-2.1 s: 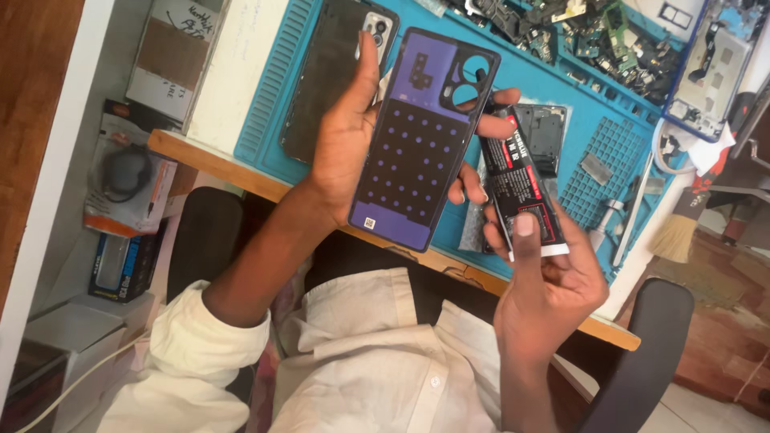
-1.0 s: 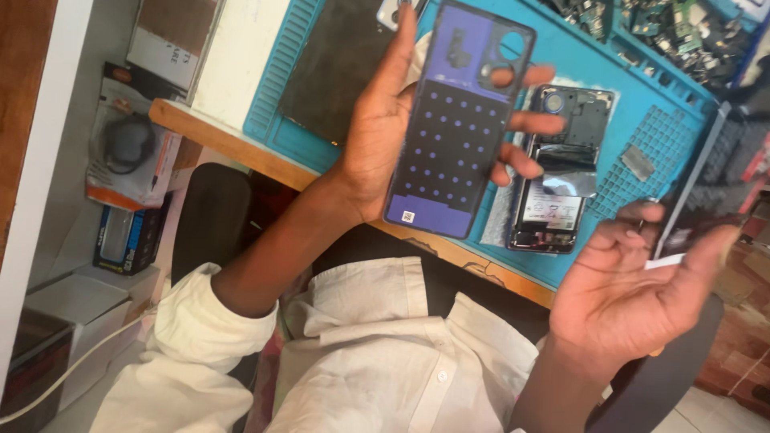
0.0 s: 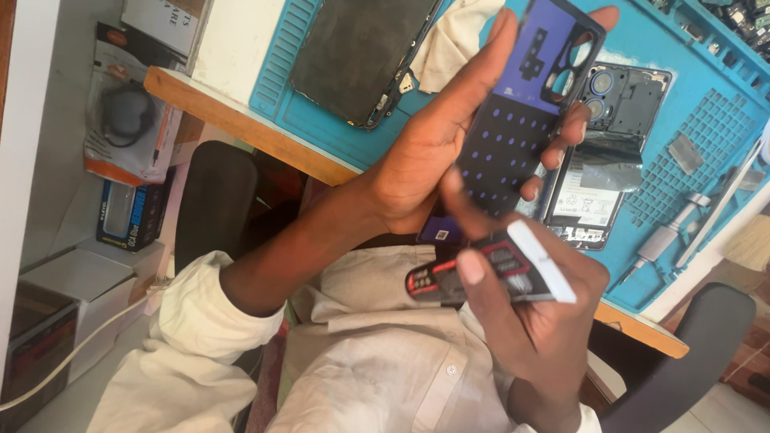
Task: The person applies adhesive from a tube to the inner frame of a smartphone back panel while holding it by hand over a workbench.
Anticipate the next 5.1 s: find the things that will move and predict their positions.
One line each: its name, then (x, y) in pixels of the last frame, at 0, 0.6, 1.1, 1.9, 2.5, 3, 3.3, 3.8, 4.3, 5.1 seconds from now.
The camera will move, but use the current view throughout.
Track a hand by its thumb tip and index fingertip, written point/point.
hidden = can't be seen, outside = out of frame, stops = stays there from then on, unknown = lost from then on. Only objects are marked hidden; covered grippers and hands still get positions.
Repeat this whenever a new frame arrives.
purple and black phone back panel: (515, 126) (517, 125) (505, 124) (525, 144) (513, 152) (485, 140) (480, 140) (498, 136) (491, 138) (494, 142)
black and red glue tube: (487, 272) (591, 295) (654, 249) (741, 187) (662, 207) (570, 200) (565, 206) (583, 217) (577, 211) (571, 215)
left hand: (485, 26)/(574, 40) (477, 21)/(578, 64) (461, 27)/(578, 54) (502, 20)/(602, 61) (463, 51)/(566, 64) (419, 56)/(530, 55) (420, 54)/(529, 53) (429, 57)/(536, 55) (428, 59)/(536, 44) (430, 56)/(539, 43)
right hand: (469, 248)/(483, 259) (663, 243)/(576, 266) outside outside/(758, 174) (700, 224)/(667, 154) (617, 232)/(576, 144) (616, 228)/(576, 146) (632, 235)/(588, 153) (627, 233)/(579, 148) (621, 234)/(572, 149)

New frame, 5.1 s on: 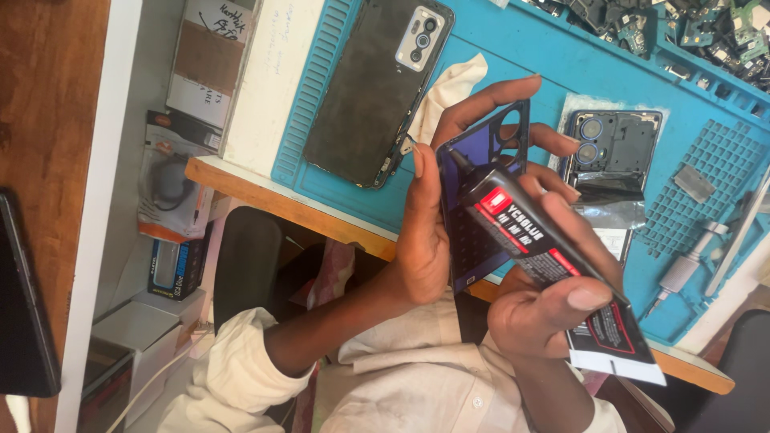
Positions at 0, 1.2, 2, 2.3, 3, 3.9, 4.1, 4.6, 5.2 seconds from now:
purple and black phone back panel: (474, 207) (482, 200) (484, 196) (487, 196) (485, 197) (489, 199) (490, 200) stops
black and red glue tube: (553, 267) (577, 257) (580, 253) (584, 252) (578, 261) (673, 249) (657, 238) (614, 263) (609, 261)
left hand: (407, 149)/(514, 111) (414, 151)/(519, 114) (414, 148)/(517, 114) (414, 151)/(518, 117) (417, 152)/(520, 115) (414, 150)/(522, 114) (416, 154)/(529, 111) (416, 154)/(539, 108) (422, 161)/(542, 111)
right hand: (594, 290)/(555, 200) (613, 282)/(574, 201) (618, 276)/(588, 201) (625, 273)/(593, 204) (618, 281)/(583, 205) (747, 264)/(648, 223) (706, 243)/(631, 209) (646, 274)/(613, 203) (643, 268)/(622, 208)

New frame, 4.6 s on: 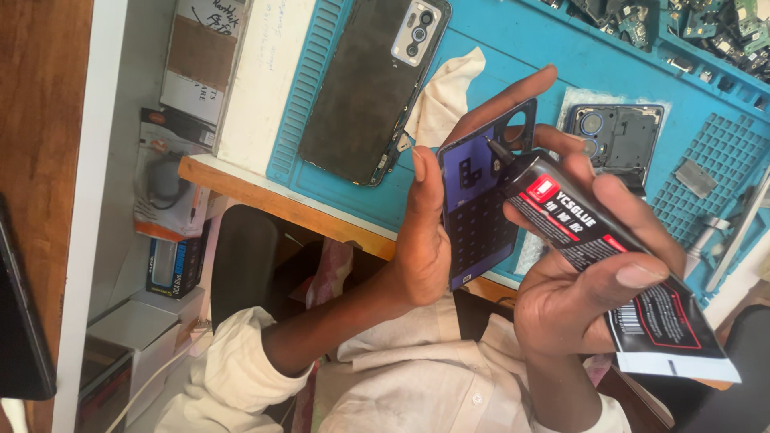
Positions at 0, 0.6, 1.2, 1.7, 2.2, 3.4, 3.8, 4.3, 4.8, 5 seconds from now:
black and red glue tube: (608, 256) (603, 255) (608, 259) (606, 259) (606, 261) (613, 248) (612, 251) (597, 273) (609, 264) (608, 263)
left hand: (405, 152)/(530, 103) (411, 159)/(533, 106) (419, 164)/(534, 104) stops
right hand: (639, 267)/(606, 196) (636, 260)/(615, 201) (638, 265)/(622, 204) (639, 264)/(619, 206) (642, 260)/(620, 196) (642, 253)/(616, 188) (643, 256)/(625, 195) (627, 275)/(608, 209) (635, 266)/(623, 206) (639, 266)/(626, 206)

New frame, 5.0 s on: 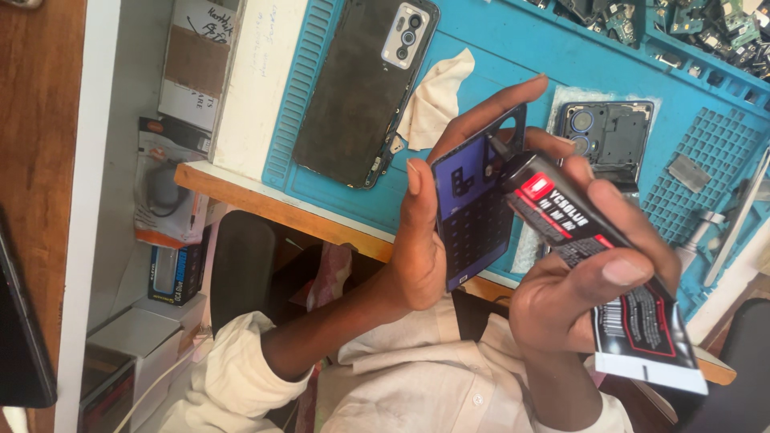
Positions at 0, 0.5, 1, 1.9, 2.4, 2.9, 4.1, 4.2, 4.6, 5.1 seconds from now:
black and red glue tube: (599, 261) (601, 260) (604, 255) (592, 260) (602, 258) (612, 250) (609, 254) (616, 249) stops
right hand: (628, 263)/(616, 204) (628, 263)/(613, 207) (629, 256)/(611, 197) (628, 252)/(613, 196) (633, 247)/(617, 191) (639, 244)/(633, 189) (644, 247)/(631, 197) (645, 245)/(636, 194) (646, 240)/(638, 188) (643, 244)/(635, 195)

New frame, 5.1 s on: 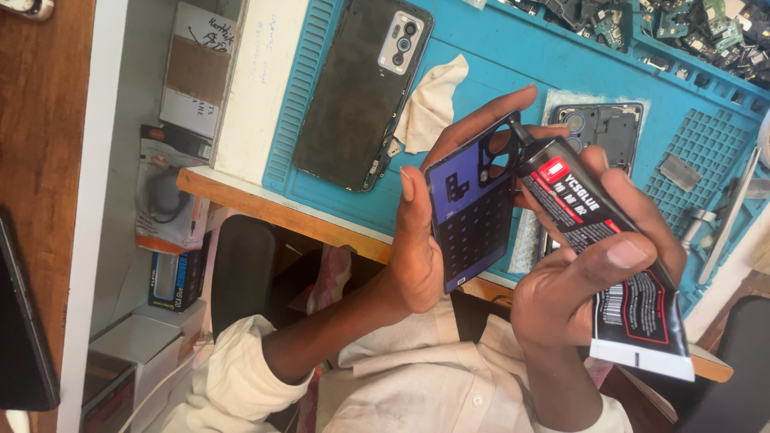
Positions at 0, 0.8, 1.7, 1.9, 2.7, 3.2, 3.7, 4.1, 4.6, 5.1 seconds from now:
purple and black phone back panel: (473, 202) (472, 202) (474, 202) (474, 202) (473, 201) (464, 199) (539, 199) (630, 260) (530, 253) (479, 143)
black and red glue tube: (603, 248) (602, 247) (603, 248) (602, 249) (593, 246) (622, 265) (766, 255) outside outside (555, 252)
left hand: (397, 176)/(515, 109) (398, 176)/(514, 109) (402, 177)/(514, 107) (402, 179)/(516, 107) (403, 177)/(513, 106) (388, 175)/(498, 93) (456, 289)/(416, 49) (471, 366)/(584, 157) (434, 200)/(567, 157) (436, 105)/(509, 40)
right hand: (630, 241)/(623, 194) (630, 243)/(626, 190) (632, 246)/(626, 191) (629, 247)/(625, 194) (622, 245)/(617, 190) (648, 265)/(644, 208) outside outside outside (544, 233)/(541, 195)

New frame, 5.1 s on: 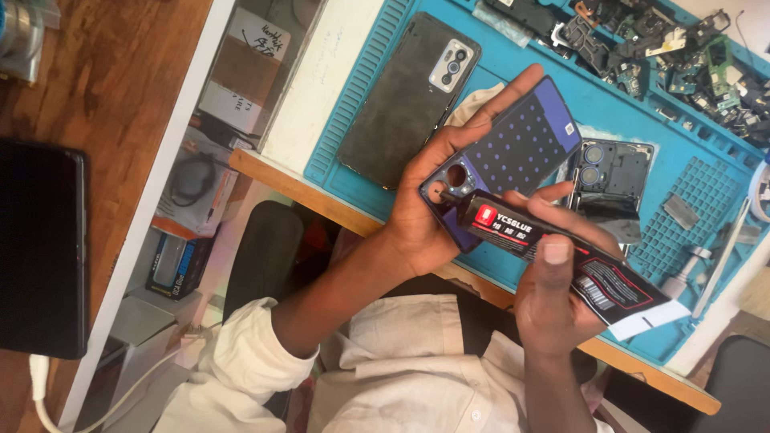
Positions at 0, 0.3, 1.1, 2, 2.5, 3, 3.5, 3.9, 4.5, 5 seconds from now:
black and red glue tube: (563, 259) (539, 257) (525, 254) (526, 259) (529, 253) (535, 250) (531, 252) (525, 261) (523, 263) (531, 256)
left hand: (475, 123)/(533, 82) (475, 124)/(526, 95) stops
right hand: (556, 240)/(551, 211) (535, 247)/(528, 218) (520, 244)/(510, 219) (517, 243)/(516, 214) (521, 244)/(518, 213) (525, 240)/(523, 212) (522, 242)/(520, 218) (512, 245)/(516, 216) (515, 247)/(519, 219) (523, 241)/(526, 213)

